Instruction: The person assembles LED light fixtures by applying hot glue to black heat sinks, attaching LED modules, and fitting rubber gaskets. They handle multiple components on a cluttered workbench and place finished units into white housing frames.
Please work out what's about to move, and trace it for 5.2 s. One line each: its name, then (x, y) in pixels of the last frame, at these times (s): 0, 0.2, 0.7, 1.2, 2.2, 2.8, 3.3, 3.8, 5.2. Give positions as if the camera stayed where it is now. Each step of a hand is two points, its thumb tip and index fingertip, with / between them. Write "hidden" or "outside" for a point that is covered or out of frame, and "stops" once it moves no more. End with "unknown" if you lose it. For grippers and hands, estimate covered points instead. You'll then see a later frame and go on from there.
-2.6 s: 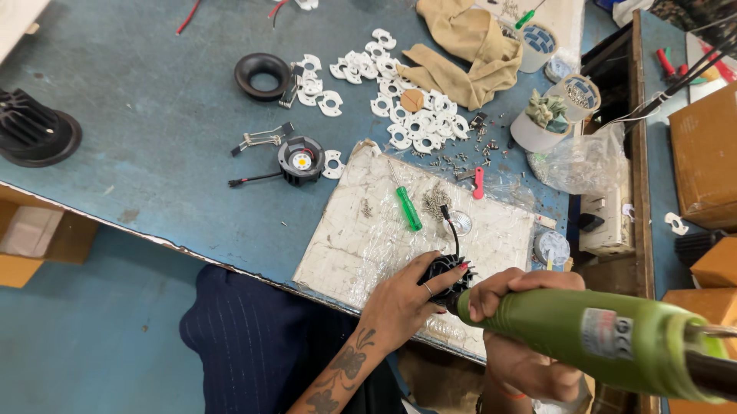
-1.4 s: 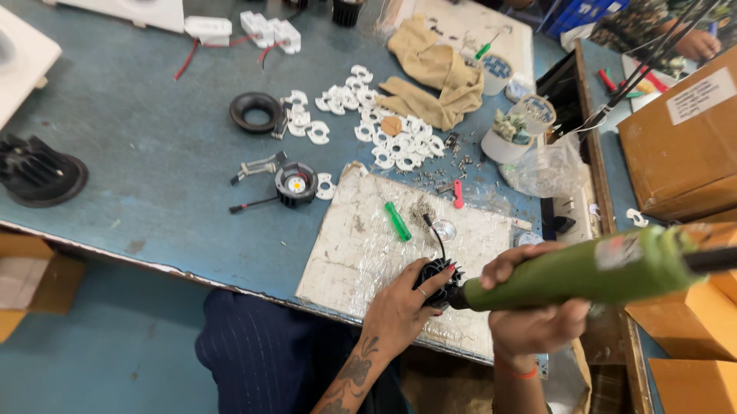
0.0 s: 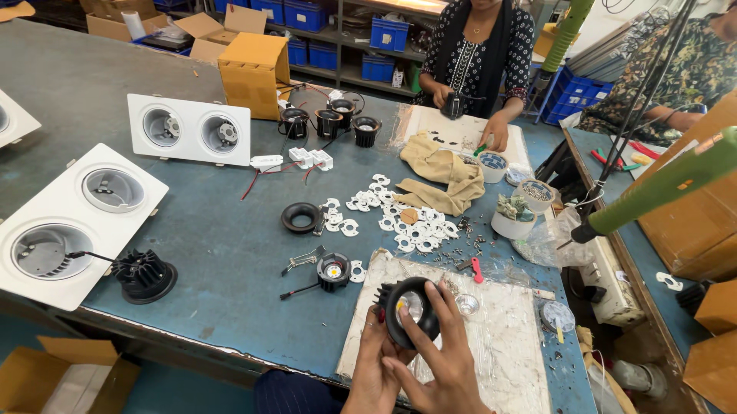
assembled black finned spotlight: (408, 312) (412, 317) (382, 321) (383, 319) (397, 140) (393, 152) (402, 150) stops
black heat sink with LED module and wire: (333, 271) (333, 271) (333, 271) (333, 271) (333, 271) (333, 271) (333, 271) (342, 270) (413, 337)
left hand: (382, 323)/(388, 305) (390, 323)/(388, 308) (348, 319)/(363, 301) (350, 317)/(360, 302) (392, 323)/(388, 311) unknown
right hand: (393, 355)/(405, 311) (401, 353)/(413, 311) (371, 373)/(380, 323) (365, 380)/(377, 318) (399, 164)/(395, 124) (384, 163)/(394, 148) (299, 222)/(295, 200) (335, 293)/(327, 246) (470, 317)/(468, 285)

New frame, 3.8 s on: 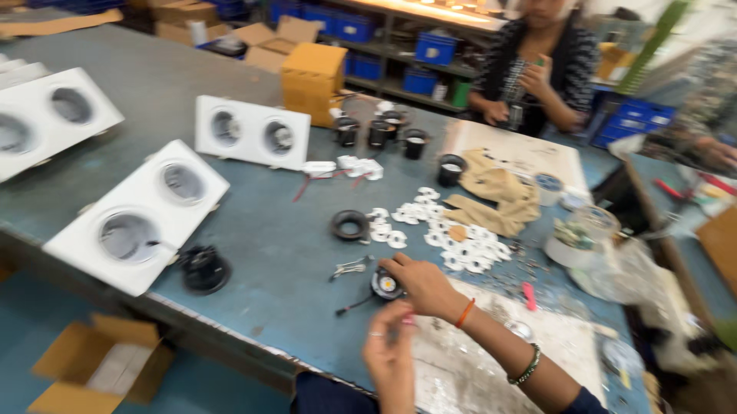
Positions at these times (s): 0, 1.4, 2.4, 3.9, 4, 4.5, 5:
black heat sink with LED module and wire: (389, 284) (459, 361) (465, 366) (473, 368) stops
small silver reflector cup: (521, 331) (530, 329) (472, 356) (474, 361) stops
left hand: (412, 323)/(408, 310) (462, 382)/(459, 323) (475, 392)/(454, 336) (471, 395)/(455, 341) stops
right hand: (384, 308)/(378, 259) (526, 347)/(525, 312) (485, 372)/(469, 338) (483, 381)/(465, 346) stops

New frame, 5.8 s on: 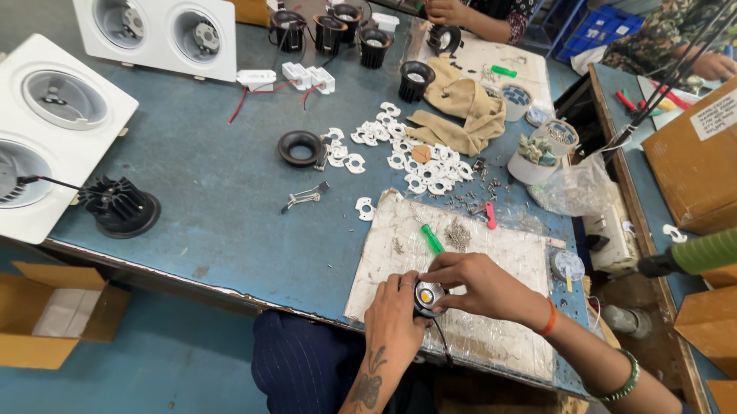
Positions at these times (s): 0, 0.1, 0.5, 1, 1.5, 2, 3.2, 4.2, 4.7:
black heat sink with LED module and wire: (427, 297) (428, 295) (433, 300) (422, 295) (415, 293) (420, 293) (427, 284) stops
black round trim ring: (301, 148) (301, 148) (301, 148) (301, 148) (296, 152) (341, 137) (484, 304) stops
small silver reflector cup: (428, 294) (429, 293) (434, 297) (422, 293) (415, 292) (420, 292) (424, 283) stops
left hand: (427, 323)/(413, 274) (427, 324)/(413, 275) (431, 328)/(418, 278) (419, 320)/(405, 274) (416, 324)/(396, 271) (422, 322)/(400, 269) (431, 310)/(407, 256) stops
right hand: (437, 309)/(418, 280) (438, 309)/(422, 282) (440, 314)/(426, 292) (409, 230)/(403, 217) (304, 173)/(286, 134) (348, 173)/(346, 118) (472, 333)/(495, 277) (463, 334)/(513, 268) (475, 323)/(505, 264)

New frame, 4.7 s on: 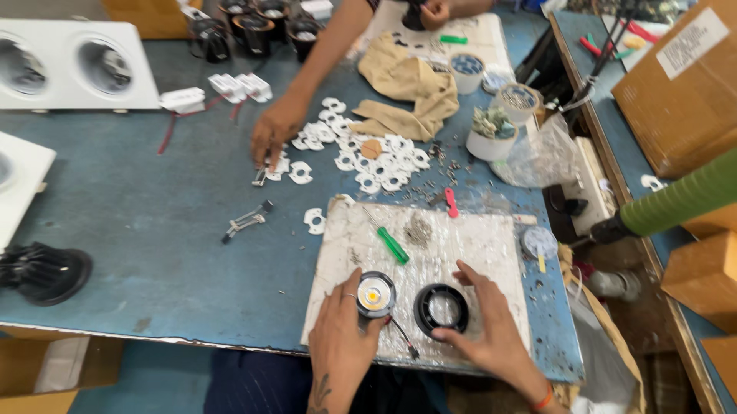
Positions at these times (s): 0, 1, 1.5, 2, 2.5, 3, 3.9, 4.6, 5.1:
round clear lens disc: (371, 148) (372, 145) (336, 275) (377, 292) (401, 304) (422, 295) (390, 314) (392, 312) (408, 320)
brown backing paper: hidden hidden hidden hidden hidden hidden (457, 245) (399, 306) (422, 298)
left hand: (386, 319)/(356, 265) (390, 316)/(347, 262) (348, 282)/(321, 251) (385, 307)/(375, 273) (406, 325)/(400, 291) (406, 320)/(411, 287) (407, 334)/(398, 297) (401, 332)/(387, 263) (414, 335)/(402, 277)
right hand: (437, 329)/(460, 262) (384, 145)/(382, 145) (348, 286)/(348, 282) (391, 306)/(389, 301) (419, 304)/(419, 301) (432, 269)/(437, 271) (473, 250)/(475, 246) (416, 335)/(404, 322) (426, 326)/(426, 314)

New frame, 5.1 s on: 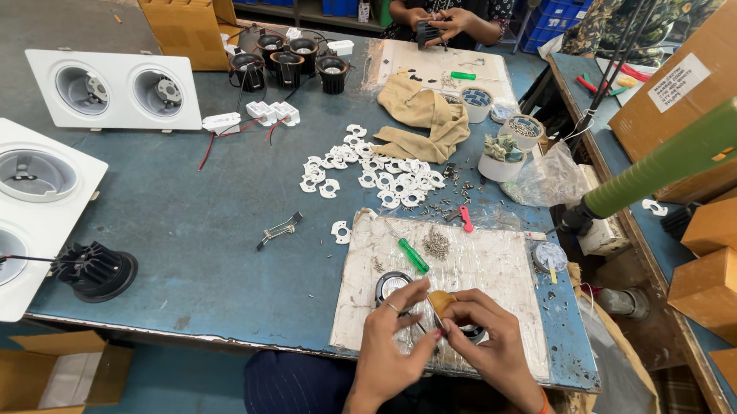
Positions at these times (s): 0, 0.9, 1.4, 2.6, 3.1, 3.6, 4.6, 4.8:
round clear lens disc: (431, 317) (447, 322) (440, 321) (429, 322) (424, 324) (425, 326) (432, 346) (412, 340)
brown backing paper: (441, 301) (477, 287) (454, 297) (444, 303) (482, 281) (442, 317) (548, 267) (627, 315)
left hand: (436, 332)/(425, 279) (444, 346)/(444, 306) (442, 349)/(441, 301) (433, 349)/(427, 303) (422, 346)/(423, 302) (424, 343)/(421, 301) (424, 363)/(427, 324) (404, 353)/(406, 316)
right hand: (445, 327)/(445, 316) (475, 309)/(476, 299) (448, 328)/(443, 314) (439, 334)/(436, 316) (473, 306)/(472, 293) (439, 342)/(439, 326) (541, 288)/(547, 280) (615, 330)/(612, 319)

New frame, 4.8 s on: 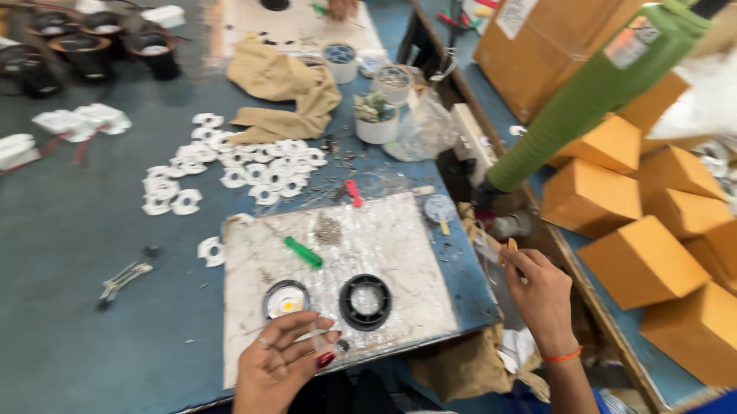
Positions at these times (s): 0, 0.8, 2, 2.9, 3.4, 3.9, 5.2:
black round trim ring: (365, 301) (365, 301) (365, 301) (365, 301) (379, 292) (380, 292) (362, 293)
round clear lens disc: (321, 340) (308, 314) (280, 304) (308, 300) (370, 303) (377, 295) (363, 291)
left hand: (316, 358)/(311, 317) (309, 336)/(297, 301) (289, 321)/(271, 289) (314, 319)/(299, 286) (375, 320)/(356, 287) (388, 308)/(369, 276) (309, 325)/(249, 274)
right hand: (504, 263)/(501, 254) (498, 296)/(499, 281) (371, 349)/(369, 315) (414, 326)/(425, 288) (399, 307)/(399, 265) (402, 301)/(397, 274) (381, 321)/(371, 294)

